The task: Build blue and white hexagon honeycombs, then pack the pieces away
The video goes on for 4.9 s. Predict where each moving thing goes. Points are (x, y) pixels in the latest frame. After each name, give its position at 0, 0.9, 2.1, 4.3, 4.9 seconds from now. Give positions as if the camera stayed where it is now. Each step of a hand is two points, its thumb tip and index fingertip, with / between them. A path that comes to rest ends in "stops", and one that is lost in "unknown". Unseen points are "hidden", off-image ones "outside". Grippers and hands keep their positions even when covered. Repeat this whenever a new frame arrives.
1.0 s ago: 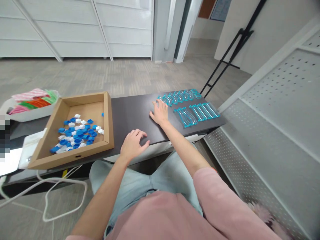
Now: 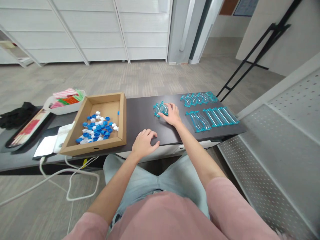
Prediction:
bunch of curved teal track pieces: (161, 109) (152, 115) (108, 109) (111, 107) (111, 107)
right hand: (159, 112)/(164, 104) (154, 114)/(155, 111) (111, 103)/(109, 97) (109, 114)/(113, 107) (208, 119)/(223, 114)

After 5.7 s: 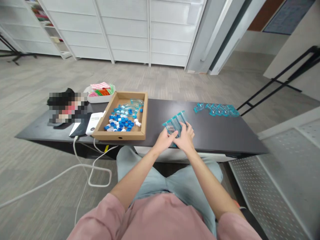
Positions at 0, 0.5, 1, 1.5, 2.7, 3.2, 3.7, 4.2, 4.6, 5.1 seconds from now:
straight teal track piece: (169, 130) (167, 135) (123, 115) (126, 114) (128, 118) hidden hidden hidden hidden hidden
straight teal track piece: (174, 127) (158, 129) (159, 131) (157, 131) (157, 131) (158, 131) (161, 131) (127, 111) hidden hidden
pair of straight teal track pieces: (178, 123) (160, 124) (161, 124) (160, 124) (160, 124) (162, 125) (164, 125) (162, 125) (160, 131) (137, 107)
straight teal track piece: (183, 120) (162, 119) (163, 119) (164, 118) (165, 118) (166, 120) (168, 119) (167, 120) (167, 124) (167, 123)
left hand: (177, 131)/(174, 129) (173, 129)/(172, 128) (128, 113)/(124, 113) (135, 114)/(130, 112) (134, 119)/(130, 119) (157, 136)/(158, 136) (158, 132)/(160, 133) (130, 110)/(131, 109) (163, 137)/(162, 136) (138, 105)/(139, 106)
right hand: (169, 135)/(178, 122) (168, 130)/(167, 125) (165, 132)/(166, 128) (165, 132)/(167, 128) (161, 139)/(166, 128) (165, 131)/(167, 131) (168, 127)/(167, 128) (172, 127)/(172, 121) (172, 128)/(172, 130) (174, 127)/(173, 130)

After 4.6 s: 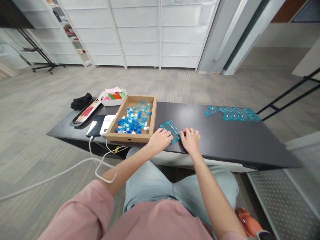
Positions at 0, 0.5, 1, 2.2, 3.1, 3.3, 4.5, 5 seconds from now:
pair of straight teal track pieces: (169, 134) (146, 109) (142, 108) hidden hidden hidden hidden hidden
bunch of curved teal track pieces: (212, 111) (212, 111) (212, 111) (209, 112) (139, 109) hidden hidden hidden
curved teal track piece: (229, 114) (229, 114) (229, 114) (229, 114) (229, 114) (229, 114) (195, 118) (149, 112)
left hand: (171, 140)/(170, 140) (147, 109)/(148, 109) (140, 106)/(141, 103) (181, 145)/(184, 148) (179, 145)/(181, 147) (180, 143)/(180, 147) (180, 144)/(179, 146) (179, 146)/(179, 144)
right hand: (181, 131)/(181, 134) (183, 130)/(182, 134) (181, 130)/(182, 134) (201, 112)/(207, 110) (142, 109)/(141, 107) (182, 107)/(181, 105) (202, 119)/(202, 122) (151, 113)/(154, 116)

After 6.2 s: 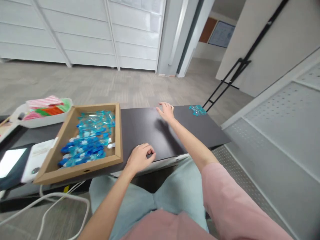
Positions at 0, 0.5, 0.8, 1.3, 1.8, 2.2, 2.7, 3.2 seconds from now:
bunch of curved teal track pieces: (198, 110) (197, 110) (194, 109) (167, 120) (92, 122) (86, 125) (91, 125) (91, 125)
left hand: (153, 153)/(154, 156) (155, 153)/(154, 157) (154, 153)/(154, 156) (155, 155)/(153, 155) (157, 158)/(157, 151) (157, 160)/(158, 150) (157, 157)/(157, 153) (80, 169)/(80, 166)
right hand: (157, 108)/(158, 104) (192, 110)/(199, 105) (191, 111)/(195, 108) (167, 123)/(167, 119) (94, 130)/(94, 121) (82, 133)/(88, 119) (96, 133)/(98, 130) (161, 130)/(162, 130)

